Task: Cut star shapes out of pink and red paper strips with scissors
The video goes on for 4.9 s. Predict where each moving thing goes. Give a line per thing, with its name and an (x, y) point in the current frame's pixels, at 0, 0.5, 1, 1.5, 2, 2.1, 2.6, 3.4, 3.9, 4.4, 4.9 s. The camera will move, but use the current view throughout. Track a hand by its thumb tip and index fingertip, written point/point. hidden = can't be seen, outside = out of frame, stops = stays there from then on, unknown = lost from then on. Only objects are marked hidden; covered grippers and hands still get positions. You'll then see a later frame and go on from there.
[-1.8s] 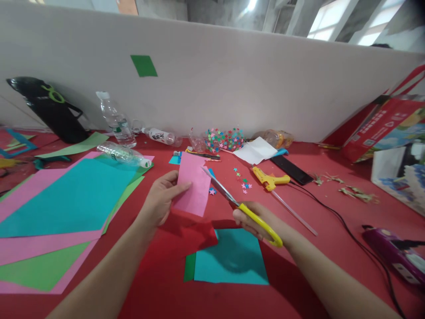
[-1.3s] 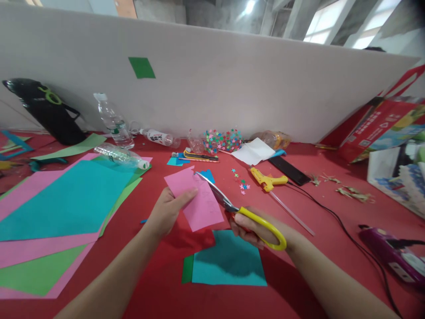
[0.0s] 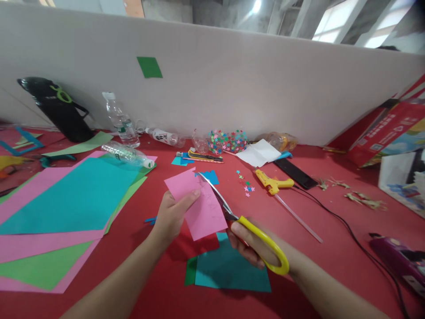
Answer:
pink paper piece with pencil marks: (198, 203) (198, 202) (195, 205) (209, 178) (200, 178) (197, 175) stops
yellow-handled scissors: (238, 220) (236, 220) (241, 215) (248, 203) (242, 213) (242, 213) (245, 210) stops
left hand: (199, 190)/(197, 188) (199, 189)/(196, 186) (200, 190)/(198, 185) (202, 197)/(211, 200) (201, 190)/(207, 191) (200, 187)/(204, 188) (205, 188)/(208, 192) stops
right hand: (227, 222)/(235, 246) (224, 223)/(235, 244) (231, 222)/(243, 237) (240, 204)/(240, 231) (229, 214)/(236, 230) (230, 212)/(237, 229) (237, 209)/(239, 231) (237, 208)/(238, 228) (232, 209)/(243, 227) (233, 210)/(240, 228) (236, 209)/(241, 229)

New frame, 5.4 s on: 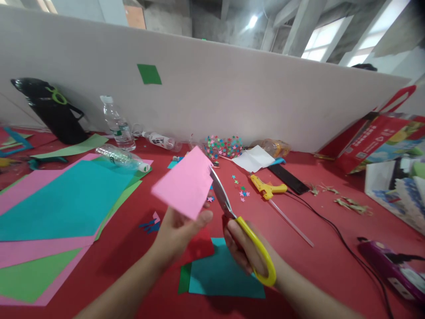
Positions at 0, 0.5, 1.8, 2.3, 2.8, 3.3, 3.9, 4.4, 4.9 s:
pink paper piece with pencil marks: (186, 183) (165, 181) (176, 173) (177, 173) (178, 173) (177, 173) (176, 176) (174, 180) (171, 189)
yellow-handled scissors: (237, 220) (228, 234) (233, 227) (232, 227) (232, 226) (232, 226) (230, 227) (234, 227) (229, 229)
left hand: (208, 208)/(203, 195) (187, 186)/(192, 190) (189, 185)/(191, 190) (189, 186)/(191, 192) (189, 186)/(192, 192) (189, 186)/(192, 192) (182, 186)/(182, 193) (184, 188)/(187, 198) (189, 189)/(196, 202)
right hand: (225, 219)/(227, 245) (213, 238)/(229, 252) (220, 235)/(233, 249) (221, 234)/(230, 250) (219, 235)/(232, 249) (220, 232)/(232, 248) (219, 234)/(231, 250) (226, 231)/(234, 253) (222, 232)/(223, 257)

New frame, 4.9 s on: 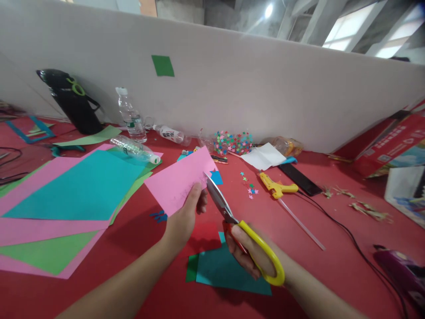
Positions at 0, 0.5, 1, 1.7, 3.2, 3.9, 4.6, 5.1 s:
pink paper piece with pencil marks: (181, 180) (180, 183) (182, 183) (192, 164) (203, 161) (203, 164) stops
left hand: (199, 182)/(205, 195) (200, 183)/(207, 206) (202, 184)/(209, 208) (191, 173)/(192, 188) (199, 179)/(199, 182) stops
right hand: (231, 226)/(230, 250) (221, 228)/(226, 253) (223, 227)/(228, 250) (227, 227)/(237, 247) (227, 229)/(239, 241) (228, 227)/(240, 239) stops

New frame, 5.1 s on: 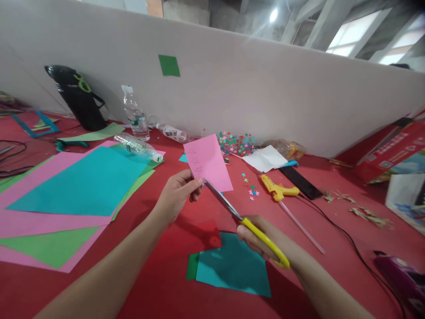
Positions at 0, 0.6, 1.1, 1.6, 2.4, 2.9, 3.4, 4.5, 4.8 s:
right hand: (231, 228)/(244, 240) (232, 226)/(244, 241) (231, 224)/(242, 243) (229, 225)/(242, 243) (231, 227)/(241, 244) (230, 225)/(239, 241) (233, 224)/(238, 244) (225, 226)/(231, 245) (223, 226)/(231, 244)

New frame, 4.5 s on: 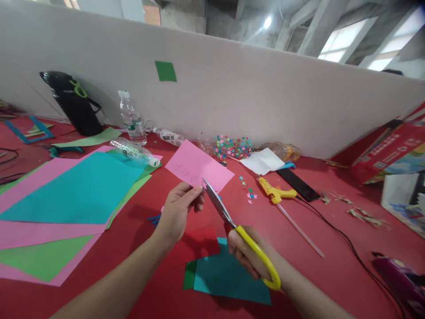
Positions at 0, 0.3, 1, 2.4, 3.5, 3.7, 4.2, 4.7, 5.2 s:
yellow-handled scissors: (237, 229) (236, 228) (229, 219) (234, 223) (233, 222) (234, 222) (235, 221) (235, 223) (239, 221)
left hand: (202, 187)/(203, 194) (202, 187)/(203, 193) (205, 185)/(201, 185) (204, 185)/(204, 188) (200, 183)/(199, 187) (199, 182)/(198, 190) stops
right hand: (223, 232)/(230, 251) (222, 232)/(230, 250) (216, 226)/(233, 244) (222, 224)/(231, 246) (225, 224)/(230, 248) (227, 225)/(232, 248) (227, 224)/(230, 247) (224, 225)/(232, 249) (233, 222)/(237, 246)

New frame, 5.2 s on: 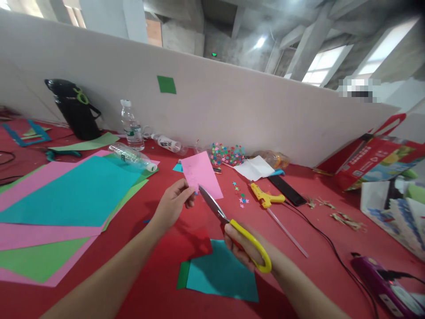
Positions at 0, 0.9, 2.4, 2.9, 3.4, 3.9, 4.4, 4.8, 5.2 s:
pink paper piece with pencil marks: (202, 175) (207, 174) (212, 185) (212, 188) (212, 189) (211, 188) (210, 192) (212, 182) (211, 180)
yellow-handled scissors: (230, 222) (224, 230) (229, 225) stops
right hand: (225, 223)/(229, 246) (214, 230)/(218, 251) (219, 229)/(230, 249) (217, 232)/(227, 249) (217, 231)/(225, 250) (215, 231)/(224, 249) (218, 230)/(228, 250) (219, 229)/(226, 251) (217, 230)/(223, 249)

